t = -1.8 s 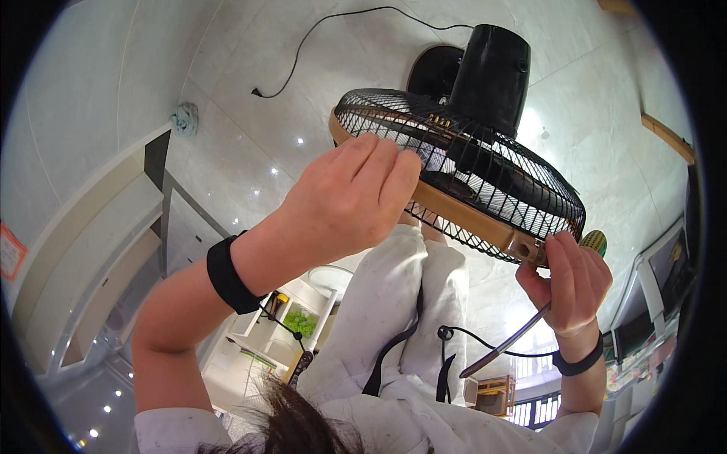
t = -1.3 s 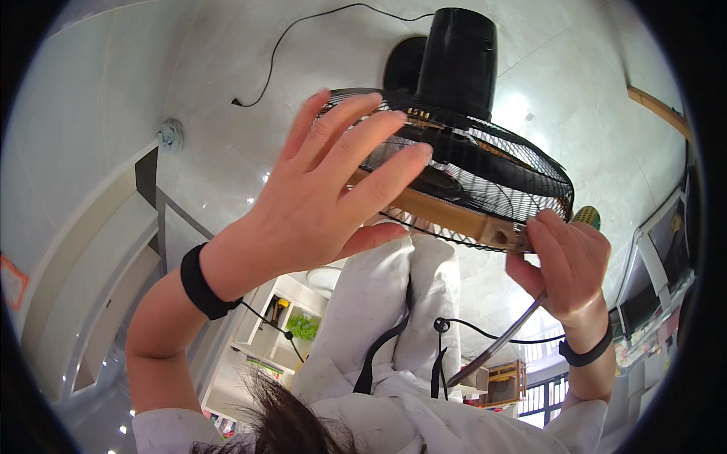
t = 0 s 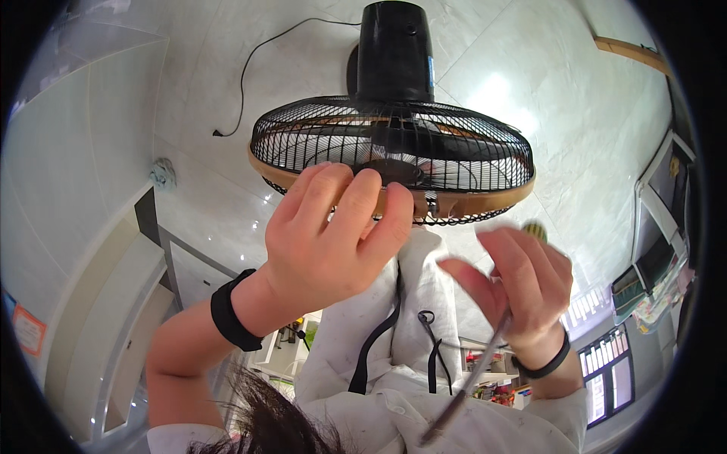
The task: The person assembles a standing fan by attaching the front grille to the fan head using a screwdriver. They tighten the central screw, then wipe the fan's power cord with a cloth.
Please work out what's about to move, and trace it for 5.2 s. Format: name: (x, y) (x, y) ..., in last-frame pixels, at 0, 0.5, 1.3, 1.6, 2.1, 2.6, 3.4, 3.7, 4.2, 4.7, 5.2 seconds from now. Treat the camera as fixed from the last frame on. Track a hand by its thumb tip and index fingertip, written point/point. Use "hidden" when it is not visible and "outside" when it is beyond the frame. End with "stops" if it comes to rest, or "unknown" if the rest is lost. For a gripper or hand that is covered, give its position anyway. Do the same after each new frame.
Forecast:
black standing fan with tan rim: (393, 142) (427, 154) (428, 151) (425, 144) (424, 140) (431, 143) (400, 147) (379, 142) (361, 129) (353, 134) (345, 142)
yellow and green screwdriver: (513, 297) (430, 280) (430, 280) (426, 264) (428, 248) (423, 248) (451, 298) (554, 208) (459, 123) (438, 135) (419, 131)
left hand: (373, 204)/(391, 183) (369, 203)/(393, 190) (381, 211)/(405, 189) (381, 210)/(405, 188) (389, 212)/(409, 181) (383, 213)/(405, 180) (350, 189)/(371, 173) (331, 205)/(351, 187) (366, 204)/(353, 209) (404, 162)/(364, 198) (399, 202)/(370, 228)
right hand: (446, 262)/(478, 235) (421, 275)/(420, 293) (429, 269)/(419, 305) (410, 257)/(411, 273) (407, 247)/(415, 253) (404, 245)/(409, 245) (432, 289)/(448, 293) (506, 206)/(521, 207) (428, 185)/(415, 123) (425, 191)/(366, 93) (422, 203)/(356, 108)

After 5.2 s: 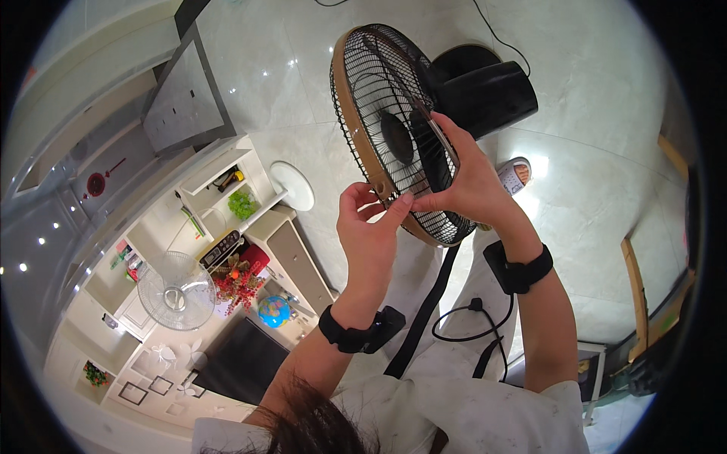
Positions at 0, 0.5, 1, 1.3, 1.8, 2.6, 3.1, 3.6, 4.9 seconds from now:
yellow and green screwdriver: (454, 168) (457, 170) (437, 176) (428, 175) (429, 173) (419, 164) (420, 165) (422, 167) (431, 266)
left hand: (405, 192)/(373, 184) (397, 203)/(381, 190) (394, 197)/(376, 177) (387, 195)/(373, 171) (381, 194)/(377, 180) (382, 193)/(370, 172) (386, 196)/(380, 178) (386, 199)/(383, 178) (376, 117)/(352, 72)
right hand: (415, 203)/(438, 114) (413, 205)/(433, 125) (402, 195)/(423, 128) (398, 187)/(415, 133) (397, 192)/(415, 135) (391, 174)/(412, 133) (392, 178)/(416, 135) (391, 179)/(416, 135) (399, 260)/(455, 206)

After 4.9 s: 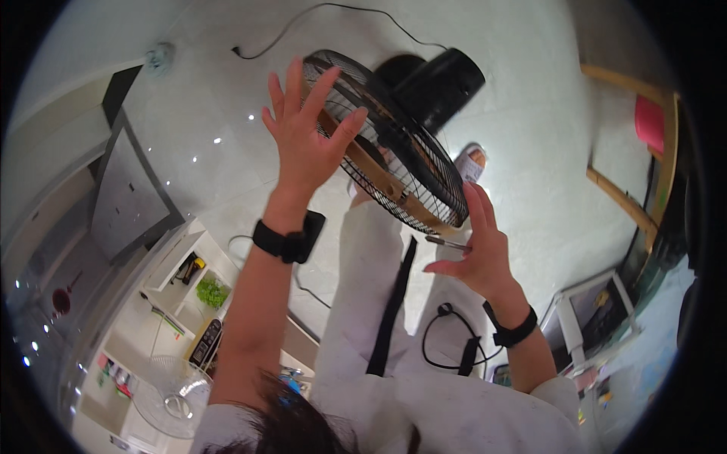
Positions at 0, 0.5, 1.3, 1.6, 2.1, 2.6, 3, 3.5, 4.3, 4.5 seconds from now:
black standing fan with tan rim: (395, 131) (400, 156) (390, 151) (380, 123) (378, 126) (381, 131) (385, 133) (388, 134) stops
yellow and green screwdriver: (466, 249) (469, 233) (241, 198) (253, 140) (298, 141) (307, 130) (305, 127) (294, 110) (311, 117) (310, 127)
left hand: (359, 118)/(324, 79) (338, 106)/(314, 80) (187, 219)/(197, 178) (188, 137)/(213, 99) (227, 122)/(256, 89) (219, 98)/(262, 53) (226, 47)/(255, 44) (247, 28)/(262, 30) (275, 58)/(288, 56) (263, 66)/(270, 73)
right hand: (427, 263)/(467, 177) (433, 229)/(461, 198) (388, 226)/(432, 201) (394, 210)/(418, 187) (401, 215)/(426, 197) stops

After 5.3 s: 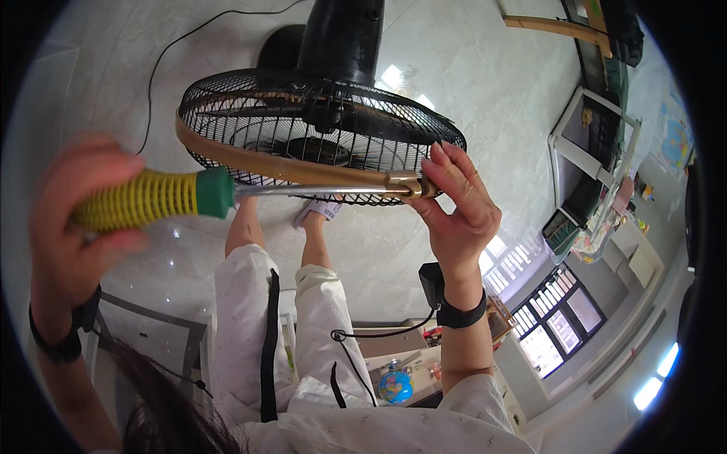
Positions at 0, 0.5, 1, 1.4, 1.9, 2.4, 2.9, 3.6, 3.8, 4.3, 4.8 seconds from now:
black standing fan with tan rim: (325, 117) (323, 119) (324, 119) (326, 118) (327, 118) (345, 124) (355, 123) (347, 124) (346, 126) (344, 126) (329, 118)
yellow and green screwdriver: (234, 191) (237, 195) (241, 197) (244, 200) (246, 192) (213, 201) (229, 222) (225, 215) (240, 216) (242, 211) (254, 215)
left hand: (133, 208)/(127, 163) (135, 218)/(129, 180) (106, 174)/(132, 149) (156, 227)/(158, 178) (151, 214)/(151, 162) (116, 166)/(147, 190) (136, 209)/(150, 168) (133, 232)/(161, 208) (154, 256)/(157, 197) (155, 231)/(160, 180) (178, 241)/(172, 201)
right hand: (397, 196)/(419, 159) (399, 195)/(419, 158) (403, 192)/(421, 157) (400, 194)/(419, 160) (402, 197)/(416, 163) (403, 203)/(420, 172) (398, 210)/(415, 179) (400, 201)/(418, 175) stops

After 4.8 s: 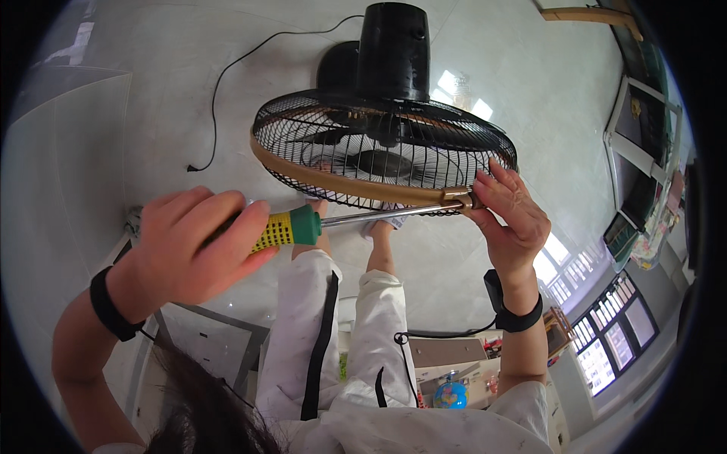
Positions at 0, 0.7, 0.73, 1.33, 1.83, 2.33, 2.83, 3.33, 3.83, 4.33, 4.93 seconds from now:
black standing fan with tan rim: (385, 134) (386, 131) (386, 130) (394, 137) (376, 138) (396, 139) (403, 140) (405, 137) stops
yellow and green screwdriver: (320, 224) (309, 250) (308, 249) (302, 232) (311, 226) (305, 216) (288, 220) (292, 239) (298, 245) (305, 229) (301, 231)
left hand: (251, 245)/(246, 211) (256, 229)/(261, 218) (258, 233)/(263, 229) (224, 202)/(258, 224) (243, 207)/(259, 217) (249, 235)/(246, 205) (225, 218)/(238, 232) (232, 234)/(247, 247) (222, 214)/(253, 235) (234, 229)/(242, 191) (246, 255)/(258, 214)

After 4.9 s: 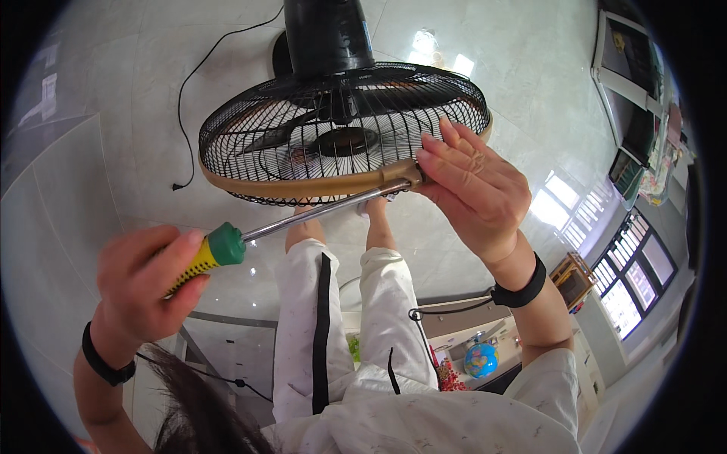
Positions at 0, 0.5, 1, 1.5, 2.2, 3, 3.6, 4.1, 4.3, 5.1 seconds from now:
black standing fan with tan rim: (342, 110) (345, 111) (344, 108) (342, 110) (336, 111) (337, 113) (327, 112) (326, 116) (332, 114) (337, 114)
yellow and green screwdriver: (244, 238) (241, 240) (246, 254) (240, 236) (244, 232) (239, 224) (257, 243) (248, 238) (243, 226) (234, 218)
left hand: (199, 272)/(196, 233) (183, 251)/(198, 262) (178, 245)/(214, 271) (146, 244)/(177, 220) (198, 274)/(184, 228) (180, 250)/(171, 205) (213, 261)/(210, 243) (188, 245)/(215, 252) (198, 259)/(198, 225) (190, 239)/(185, 210)

